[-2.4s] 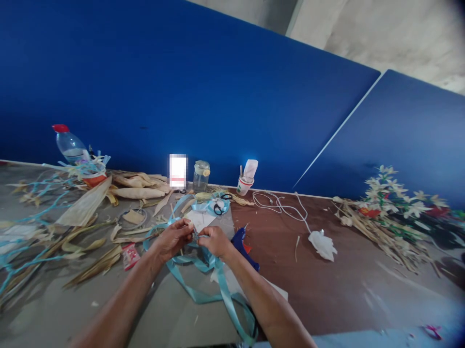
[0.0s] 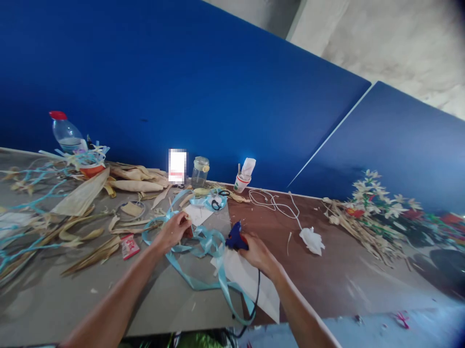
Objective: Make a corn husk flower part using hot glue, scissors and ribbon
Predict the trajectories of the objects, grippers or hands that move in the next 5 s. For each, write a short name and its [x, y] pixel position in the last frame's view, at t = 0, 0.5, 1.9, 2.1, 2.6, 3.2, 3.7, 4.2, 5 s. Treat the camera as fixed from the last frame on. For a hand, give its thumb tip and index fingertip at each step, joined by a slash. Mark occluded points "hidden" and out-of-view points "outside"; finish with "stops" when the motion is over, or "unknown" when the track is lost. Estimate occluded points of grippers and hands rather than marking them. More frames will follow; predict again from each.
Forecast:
blue hot glue gun: [235, 238] [248, 225] [214, 245] [216, 244] [216, 246] hidden hidden [243, 236] [244, 242]
right hand: [241, 250]/[236, 240] [243, 240]/[234, 228] [211, 255]/[215, 255] stops

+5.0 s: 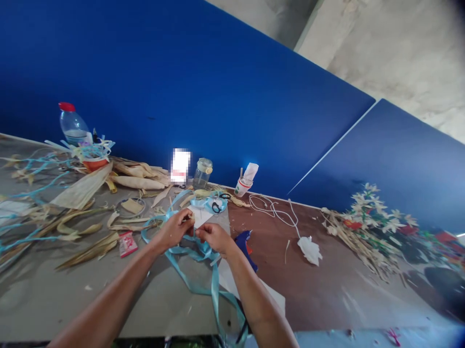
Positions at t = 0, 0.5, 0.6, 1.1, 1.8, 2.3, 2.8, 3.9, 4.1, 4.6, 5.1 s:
long light blue ribbon: [204, 257] [197, 262] [196, 261] [203, 258] [200, 258] [205, 257] stops
small corn husk flower piece: [191, 217] [193, 221] [192, 222] [200, 224] [199, 225] [198, 224] stops
left hand: [195, 221]/[193, 223] [194, 221]/[193, 221] [194, 221]/[193, 222] [202, 224]/[202, 224] [203, 222]/[198, 226] [200, 220]/[196, 226] [204, 225]/[200, 230] [204, 224]/[200, 223] [203, 224]/[201, 223] [203, 225]/[201, 220] [202, 226]/[197, 212]
right hand: [196, 232]/[195, 237] [197, 235]/[194, 234] [197, 235]/[195, 233] [200, 231]/[199, 234] [199, 231]/[195, 231] [199, 231]/[196, 232] [201, 230]/[198, 227] [202, 230]/[201, 222] stops

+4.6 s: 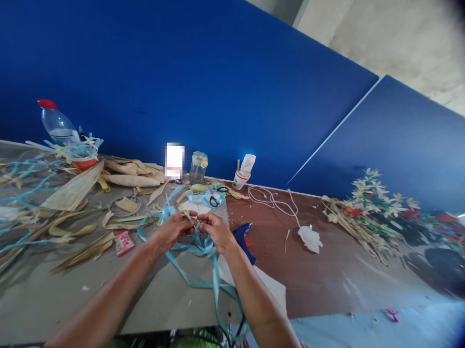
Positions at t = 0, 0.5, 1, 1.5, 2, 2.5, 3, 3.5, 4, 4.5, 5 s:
small corn husk flower piece: [192, 216] [192, 219] [192, 219] [192, 219] [193, 220] [196, 219] [194, 222] [193, 223] [194, 219] [200, 220] [198, 219]
left hand: [198, 220]/[197, 215] [197, 222]/[193, 208] [192, 223]/[192, 207] [194, 222]/[193, 207] [196, 222]/[195, 206] [197, 216]/[198, 215] [198, 220]/[189, 226] [200, 221]/[189, 227] [196, 216]/[196, 218] [203, 221]/[202, 222] [201, 219]/[196, 224]
right hand: [199, 227]/[197, 218] [198, 227]/[197, 218] [199, 227]/[198, 218] [198, 227]/[197, 219] [194, 228]/[193, 228] [196, 225]/[197, 226] [193, 230]/[194, 231] [194, 231]/[193, 233] [193, 230]/[195, 231] [203, 216]/[204, 217] [199, 220]/[199, 218]

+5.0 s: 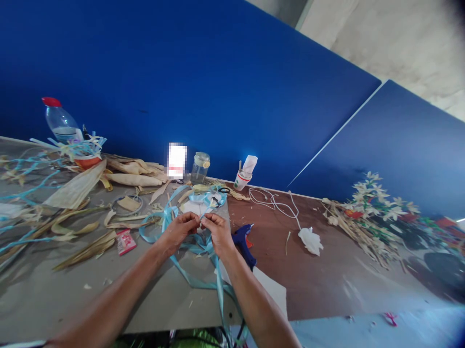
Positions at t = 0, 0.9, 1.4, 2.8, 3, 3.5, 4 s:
blue hot glue gun: [243, 243] [243, 243] [243, 243] [237, 246] [235, 244] hidden [179, 228]
long light blue ribbon: [203, 251] [203, 248] [202, 247] [203, 246] [201, 246] [201, 249] [194, 249]
small corn husk flower piece: [201, 219] [194, 216] [192, 216] [188, 214] [187, 213] stops
left hand: [203, 219]/[199, 224] [194, 217]/[191, 221] [190, 218]/[189, 221] [187, 214]/[184, 218] stops
right hand: [202, 220]/[201, 218] [220, 206]/[218, 205] [215, 199]/[218, 197] [239, 247]/[247, 227] [243, 245]/[246, 227] [238, 229]/[230, 230] [205, 240]/[208, 219]

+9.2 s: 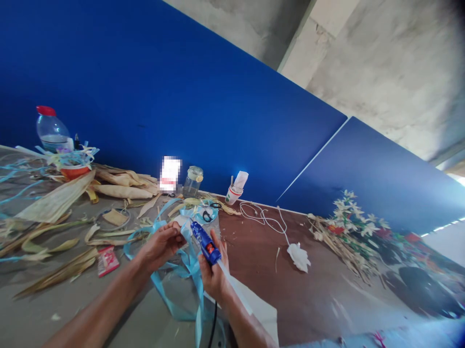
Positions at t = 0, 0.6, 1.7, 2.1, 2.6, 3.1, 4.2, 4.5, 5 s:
blue hot glue gun: [206, 244] [203, 246] [200, 248] [204, 247] [203, 247] [203, 248] [227, 246] [231, 252] [231, 252]
long light blue ribbon: [188, 270] [186, 271] [185, 272] [184, 275] [183, 278] [184, 278] [183, 279] [187, 278] [188, 277]
small corn husk flower piece: [179, 222] [178, 223] [177, 223] [176, 223] [175, 225] [176, 225] [181, 226] [186, 230] [188, 236]
left hand: [182, 229]/[178, 233] [182, 228]/[177, 233] [181, 228]/[176, 231] [180, 227]/[175, 230] [181, 229]/[175, 231] [180, 230]/[175, 231] [184, 231]/[178, 236] [188, 235]/[182, 239] [189, 240]/[189, 242]
right hand: [202, 258]/[213, 234] [200, 260]/[208, 235] [199, 261]/[207, 234] [200, 261]/[206, 235] [200, 261]/[207, 236] [199, 262]/[205, 236] [231, 247]/[233, 234] [197, 233]/[191, 230] [191, 237]/[192, 240]

